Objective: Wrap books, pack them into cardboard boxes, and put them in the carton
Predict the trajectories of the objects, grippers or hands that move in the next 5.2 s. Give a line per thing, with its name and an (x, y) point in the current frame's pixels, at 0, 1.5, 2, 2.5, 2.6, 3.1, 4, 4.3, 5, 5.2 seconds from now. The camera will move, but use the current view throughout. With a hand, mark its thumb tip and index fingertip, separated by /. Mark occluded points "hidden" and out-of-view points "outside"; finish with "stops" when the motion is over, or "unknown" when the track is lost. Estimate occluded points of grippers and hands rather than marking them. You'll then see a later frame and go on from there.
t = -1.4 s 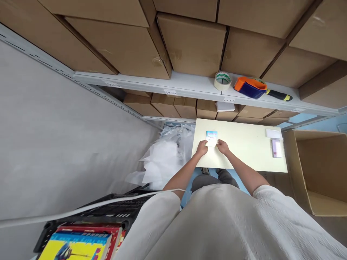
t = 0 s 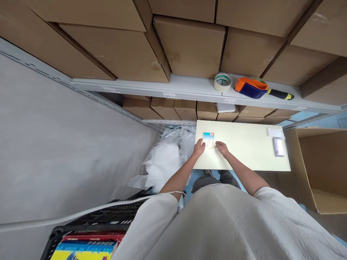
small blue and yellow picture book: (208, 140) (217, 139) (204, 129) stops
black and yellow utility knife: (280, 95) (280, 95) (280, 95) (280, 95) (280, 95) (280, 95) (297, 112) (277, 142) (270, 146) (273, 146)
left hand: (205, 143)/(204, 139) (214, 152)/(218, 148) (201, 147)/(203, 138) (203, 149)/(206, 139) (206, 149)/(210, 141) (230, 149)/(233, 144) (250, 157)/(251, 153) (252, 159)/(253, 156) (251, 163)/(251, 160) (251, 163)/(251, 159)
right hand: (215, 144)/(215, 143) (221, 150)/(219, 145) (209, 146)/(205, 138) (217, 145)/(213, 137) (226, 142)/(223, 136) (284, 106)/(282, 102) (295, 121)/(296, 112) (276, 149)/(276, 145) (269, 153)/(267, 149) (270, 150)/(269, 149)

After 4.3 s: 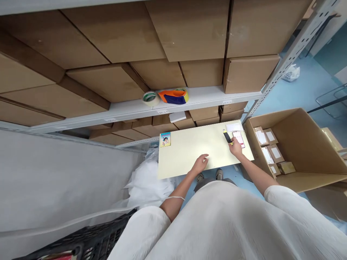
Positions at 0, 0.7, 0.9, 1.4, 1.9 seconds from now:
black and yellow utility knife: (228, 137) (229, 142) (229, 141) (225, 144) (221, 149)
left hand: (207, 159)/(209, 156) (207, 164)/(209, 160) (207, 163)/(208, 160) (191, 159)/(194, 155) (178, 161)/(181, 158)
right hand: (230, 144)/(230, 140) (230, 149)/(230, 146) (228, 146)/(229, 145) (195, 116)/(195, 109) (174, 100)/(177, 97)

